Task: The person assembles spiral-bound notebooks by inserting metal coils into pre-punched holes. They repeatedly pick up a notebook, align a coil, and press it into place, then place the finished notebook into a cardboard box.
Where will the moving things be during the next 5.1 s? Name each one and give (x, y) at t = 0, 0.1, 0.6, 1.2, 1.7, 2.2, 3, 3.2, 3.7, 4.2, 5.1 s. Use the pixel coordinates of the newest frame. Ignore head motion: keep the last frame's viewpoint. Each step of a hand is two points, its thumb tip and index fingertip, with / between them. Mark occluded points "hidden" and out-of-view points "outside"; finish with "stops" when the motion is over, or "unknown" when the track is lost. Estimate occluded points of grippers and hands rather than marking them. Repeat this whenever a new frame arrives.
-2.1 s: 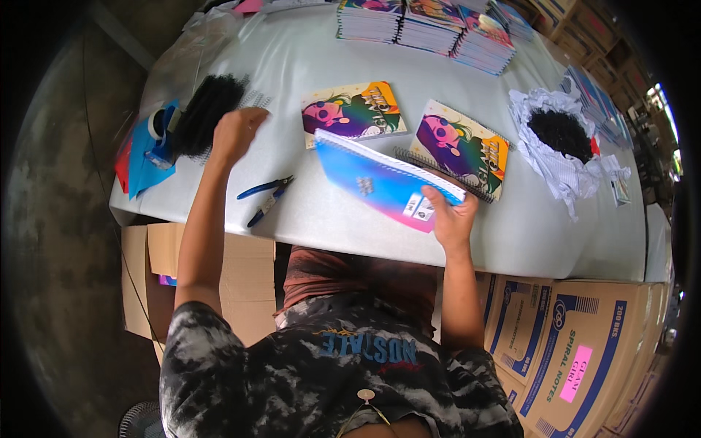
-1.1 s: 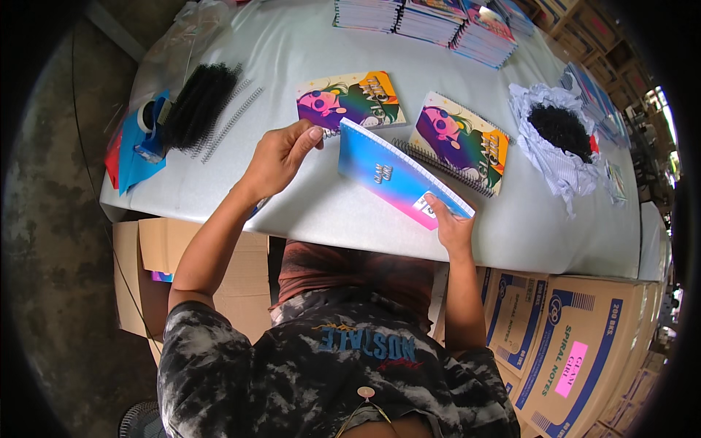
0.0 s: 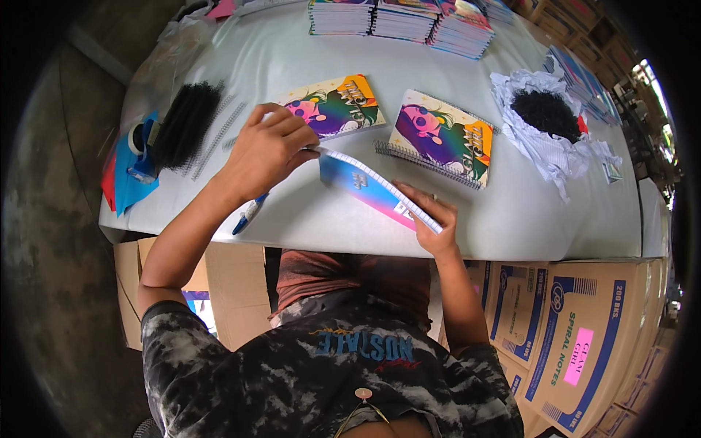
Glam Girl notebook with blue-pink back: (376, 188) (374, 187) (373, 194) (356, 211) (357, 216) (347, 210) (342, 218) (332, 187) (367, 222) (392, 219) (447, 134)
black spiral coil: (257, 159) (256, 153) (254, 157) (264, 157) (290, 164) (290, 166) (290, 183) (327, 174) (396, 191) (425, 194) (460, 107)
left hand: (310, 154)/(314, 129) (313, 149)/(311, 130) (304, 164)/(308, 124) (331, 252)/(319, 186) (339, 264)/(332, 211) (351, 274)/(351, 213) (369, 264)/(369, 193) (374, 279)/(371, 209) (346, 192)/(350, 173) (385, 181)/(394, 171) (404, 122)/(396, 126)
right hand: (406, 205)/(402, 185) (406, 207)/(402, 187) (406, 213)/(401, 193) (386, 235)/(385, 213) (377, 234)/(375, 214) (371, 229)/(369, 204) (350, 228)/(349, 192) (351, 221)/(352, 183) (385, 193)/(383, 164) (407, 195)/(414, 187) (497, 156)/(486, 155)

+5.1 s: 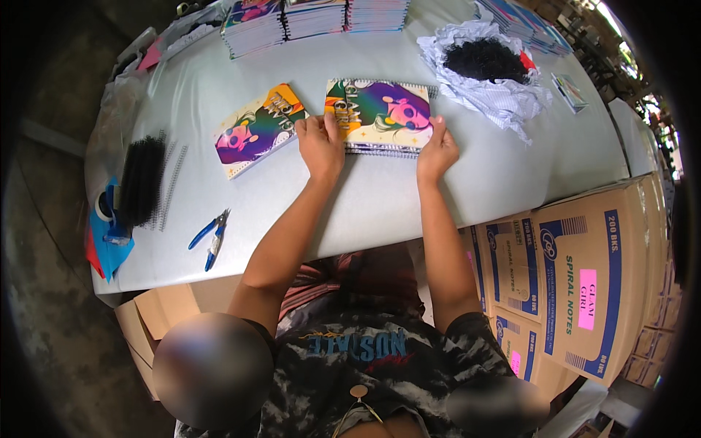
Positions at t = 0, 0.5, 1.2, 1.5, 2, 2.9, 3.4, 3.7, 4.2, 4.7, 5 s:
Glam Girl notebook with blue-pink back: (379, 113) (362, 115) stops
Glam Girl notebook with blue-pink back: (261, 129) (248, 143) (304, 190) (306, 181) (310, 176) (318, 181) (318, 179) (317, 180) (306, 197) (295, 228) (295, 233)
black spiral coil: (171, 187) (171, 187) (192, 176) (205, 212) (207, 222) (207, 221) (208, 215) (196, 204) (193, 163) (208, 201) (225, 211)
left hand: (333, 116)/(327, 122) (256, 176)/(254, 166) (202, 163)/(207, 159) (236, 176)/(239, 162) (223, 161)/(235, 176) (235, 171)/(240, 188) (235, 153)/(243, 179) (239, 153)/(239, 161) (283, 213)/(249, 158) (257, 209)/(186, 171) (280, 238)/(209, 179)
right hand: (439, 118)/(429, 121) (367, 153)/(395, 112) (350, 185)/(348, 166) (346, 185)/(345, 170) (350, 180)/(349, 170) (360, 180)/(357, 164) (358, 181)/(353, 166) (356, 183)/(350, 168) (351, 201)/(340, 185) (333, 235)/(322, 217) (328, 236)/(318, 217)

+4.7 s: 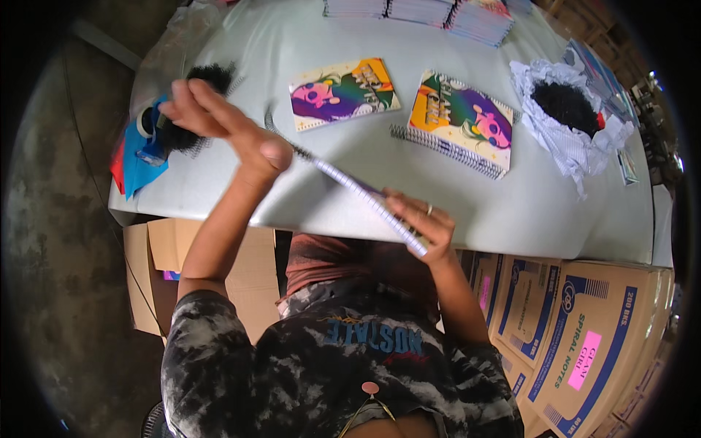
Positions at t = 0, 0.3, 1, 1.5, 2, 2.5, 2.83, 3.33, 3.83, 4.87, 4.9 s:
Glam Girl notebook with blue-pink back: (364, 200) (362, 206) (359, 183) (359, 194) (366, 201) (357, 208) (368, 204) (489, 93) (457, 113) stops
Glam Girl notebook with blue-pink back: (344, 93) (344, 93) (344, 93) (344, 93) (344, 93) (344, 93) (344, 93) (344, 93) (343, 92) (395, 168) (398, 168)
black spiral coil: (287, 142) (305, 159) (311, 139) (311, 144) (320, 143) (394, 166) (402, 168) (478, 132) (443, 143) stops
left hand: (328, 169)/(266, 106) (343, 206)/(290, 121) (363, 246)/(365, 178) (363, 229)/(355, 166) (387, 251)/(376, 178) (316, 147)/(328, 141) (353, 149)/(356, 142) (423, 86)/(412, 80) (334, 123)/(343, 104) (234, 100)/(219, 98) (226, 95)/(212, 94)
right hand: (395, 220)/(393, 199) (391, 219)/(390, 197) (380, 206)/(380, 180) (368, 204)/(365, 177) (361, 199)/(366, 161) (360, 160)/(367, 150) (370, 169)/(385, 157) (510, 142)/(532, 143) (479, 149)/(525, 148) (435, 186)/(434, 166) (436, 185)/(434, 165)

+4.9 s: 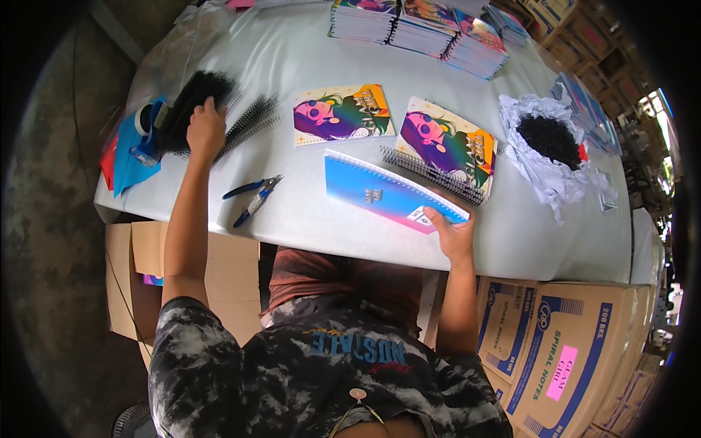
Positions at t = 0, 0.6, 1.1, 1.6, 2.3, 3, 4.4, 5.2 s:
Glam Girl notebook with blue-pink back: (392, 193) (397, 185) (393, 186) (391, 190) (359, 218) (356, 222) (347, 223) (368, 207)
black spiral coil: (212, 123) (280, 175) (276, 176) (272, 150) (293, 162) (301, 181) (306, 174) (307, 142)
left hand: (227, 103)/(214, 101) (318, 136)/(317, 146) (323, 124)/(315, 161) (327, 143)/(332, 129) (329, 206)/(298, 141) (336, 250)/(333, 213) (340, 206)/(281, 121) (348, 194)/(348, 147)
right hand: (424, 210)/(424, 191) (426, 199)/(430, 180) (422, 205)/(422, 189) (416, 210)/(415, 192) (385, 235)/(387, 214) (371, 240)/(373, 218) (368, 230)/(364, 211) (384, 218)/(381, 194)

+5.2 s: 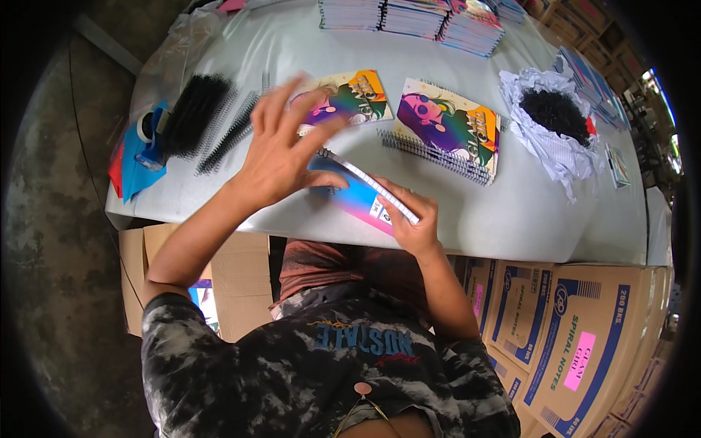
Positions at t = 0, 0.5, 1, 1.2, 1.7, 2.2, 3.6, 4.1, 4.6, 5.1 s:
Glam Girl notebook with blue-pink back: (360, 191) (346, 200) (348, 203) (364, 194) (366, 191) (365, 189) (367, 195) (358, 190) (354, 201) (318, 179)
black spiral coil: (294, 131) (311, 162) (299, 155) (293, 133) (299, 137) (300, 139) (315, 146) (321, 152) (307, 165) (317, 169)
left hand: (341, 180)/(335, 132) (347, 229)/(309, 159) (339, 215)/(296, 146) (334, 188)/(339, 159) (340, 167)/(347, 151) (344, 172)/(343, 133) (350, 180)/(359, 167) (360, 230)/(350, 149) (360, 229)/(338, 155) (380, 254)/(363, 168)
right hand: (382, 202)/(376, 178) (375, 209)/(365, 187) (370, 209)/(364, 189) (385, 199)/(382, 179) (385, 197)/(384, 174) (381, 199)/(379, 174) (373, 200)/(371, 176) (373, 200)/(371, 176) (364, 201)/(358, 179) (358, 203)/(359, 179)

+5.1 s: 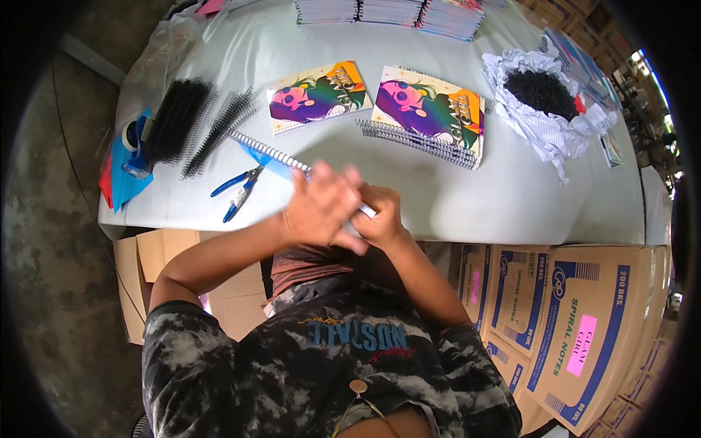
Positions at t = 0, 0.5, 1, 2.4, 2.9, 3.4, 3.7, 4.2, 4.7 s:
Glam Girl notebook with blue-pink back: (294, 172) (300, 176) (341, 154) (442, 103) (438, 106) stops
Glam Girl notebook with blue-pink back: (319, 95) (319, 95) (319, 95) (319, 95) (319, 95) (320, 93) (301, 149) (352, 140) (360, 167)
black spiral coil: (291, 162) (297, 156) (343, 143) (449, 80) stops
left hand: (365, 245)/(338, 158) (366, 268)/(361, 185) (365, 249)/(335, 174) (393, 89)/(385, 87) (379, 91)/(381, 110) (331, 74)/(311, 62) (307, 130)/(317, 112) (223, 115)/(266, 84) (292, 171)/(302, 150)
right hand: (340, 194)/(338, 170) (338, 199)/(337, 170) (325, 230)/(343, 158) (489, 141)/(487, 130) (481, 132)/(489, 131) (468, 135)/(504, 128) (342, 239)/(345, 189) (400, 175)/(397, 164) (395, 174)/(396, 163)

